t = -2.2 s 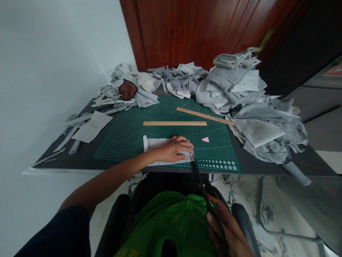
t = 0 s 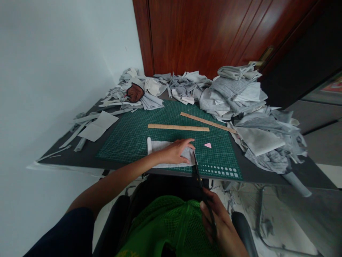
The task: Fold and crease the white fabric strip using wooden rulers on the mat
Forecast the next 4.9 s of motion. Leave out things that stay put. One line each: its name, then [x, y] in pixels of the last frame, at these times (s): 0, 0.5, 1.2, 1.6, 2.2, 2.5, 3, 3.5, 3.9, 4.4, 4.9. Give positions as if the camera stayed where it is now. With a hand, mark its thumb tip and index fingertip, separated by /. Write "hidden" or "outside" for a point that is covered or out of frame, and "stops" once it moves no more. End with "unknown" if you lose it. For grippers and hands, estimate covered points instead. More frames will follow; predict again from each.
black tailor's scissors: [200, 185] [201, 185] [201, 184] [202, 185] [200, 178] [199, 177] [199, 178] [199, 178] [199, 174] stops
left hand: [188, 164]/[197, 142] [188, 164]/[196, 141] [188, 164]/[195, 139] [188, 164]/[195, 138] [188, 165]/[193, 134] [189, 165]/[192, 133] [189, 164]/[192, 132] [189, 165]/[192, 133] [189, 165]/[192, 133] [189, 165]/[191, 132] [189, 165]/[189, 140]
right hand: [201, 202]/[200, 191] [202, 203]/[201, 192] [203, 205]/[202, 191] [205, 204]/[204, 193] [200, 192]/[201, 184] [199, 192]/[200, 183] [199, 193]/[200, 183] [199, 194]/[201, 184] [202, 188]/[202, 182] [197, 184]/[198, 177] [197, 185]/[198, 177]

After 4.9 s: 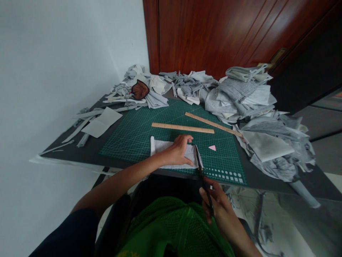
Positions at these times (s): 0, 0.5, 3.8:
white fabric strip with curled end: [172, 154] [172, 155] [181, 153]
left hand: [192, 167]/[194, 141] [192, 167]/[193, 142] [192, 181]/[194, 171]

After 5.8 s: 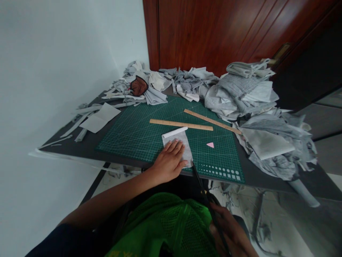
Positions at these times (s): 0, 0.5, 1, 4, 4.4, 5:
black tailor's scissors: hidden [206, 195] [202, 186] [202, 193] [202, 192] [200, 190]
left hand: [187, 163]/[186, 148] [188, 166]/[187, 148] [189, 168]/[187, 149] [188, 168]/[199, 155] [188, 170]/[192, 163] [188, 170]/[196, 162]

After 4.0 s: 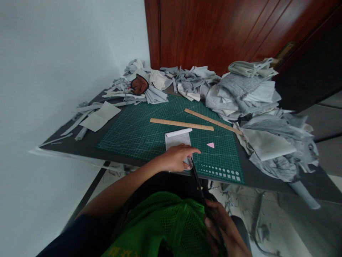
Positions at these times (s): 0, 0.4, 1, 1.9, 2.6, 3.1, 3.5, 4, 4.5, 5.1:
black tailor's scissors: [201, 193] [201, 192] [199, 190] [199, 191] [199, 191] [199, 191] [196, 179] stops
left hand: [188, 168]/[199, 155] [188, 170]/[192, 163] [188, 170]/[196, 162] [188, 164]/[183, 143] [191, 170]/[183, 143] [192, 174]/[182, 143] [191, 174]/[182, 144] [192, 178]/[186, 147] [192, 181]/[184, 145] [192, 181]/[184, 146]
right hand: [205, 215]/[201, 205] [206, 216]/[203, 204] [204, 212]/[201, 201] [202, 213]/[201, 202] [203, 218]/[200, 201] [205, 213]/[202, 203] [197, 194]/[198, 186] [199, 197]/[200, 188] stops

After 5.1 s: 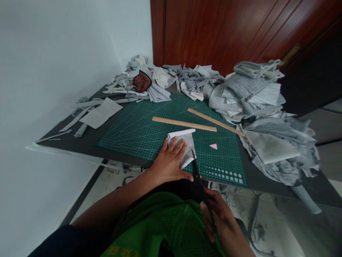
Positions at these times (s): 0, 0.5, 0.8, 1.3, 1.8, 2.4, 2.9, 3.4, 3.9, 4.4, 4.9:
black tailor's scissors: [200, 182] [201, 184] [204, 189] [203, 192] [202, 191] [202, 190] [203, 189] [200, 182] [200, 181] [200, 181] [202, 183]
white fabric strip with curled end: [184, 148] [185, 148] [187, 157] [185, 168] [185, 163] [185, 163] [185, 162] [185, 162] [185, 162] [185, 162] [186, 165]
left hand: [194, 183]/[187, 146] [194, 183]/[187, 146] [197, 199]/[191, 155] [190, 161]/[184, 158] [191, 165]/[190, 147] [190, 164]/[190, 146] [190, 165]/[188, 146] [190, 165]/[188, 145] [190, 165]/[188, 146] [191, 165]/[188, 146] [194, 178]/[189, 151]
right hand: [203, 201]/[202, 191] [205, 204]/[202, 194] [211, 210]/[206, 201] [206, 214]/[200, 202] [206, 213]/[203, 203] [207, 216]/[204, 202] [209, 209]/[206, 200] [199, 196]/[200, 188] [201, 196]/[202, 187] [202, 198]/[203, 188] [210, 202]/[205, 195]

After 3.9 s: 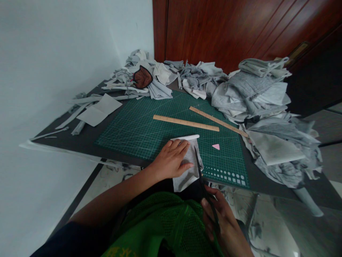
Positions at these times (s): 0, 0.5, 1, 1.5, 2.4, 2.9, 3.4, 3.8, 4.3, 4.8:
black tailor's scissors: [202, 183] [202, 183] [204, 185] [205, 193] [205, 194] [199, 183] [198, 180] stops
white fabric strip with curled end: [186, 162] [186, 162] [188, 166] [183, 171] [183, 163] stops
left hand: [192, 165]/[190, 146] [192, 166]/[190, 146] [196, 179]/[191, 151] [186, 158]/[185, 156] [190, 149]/[184, 140] [186, 147]/[189, 139] [187, 146]/[188, 136] stops
right hand: [203, 199]/[204, 189] [204, 201]/[205, 190] [213, 206]/[207, 197] [213, 218]/[206, 204] [215, 220]/[207, 208] [203, 200]/[199, 191] unknown

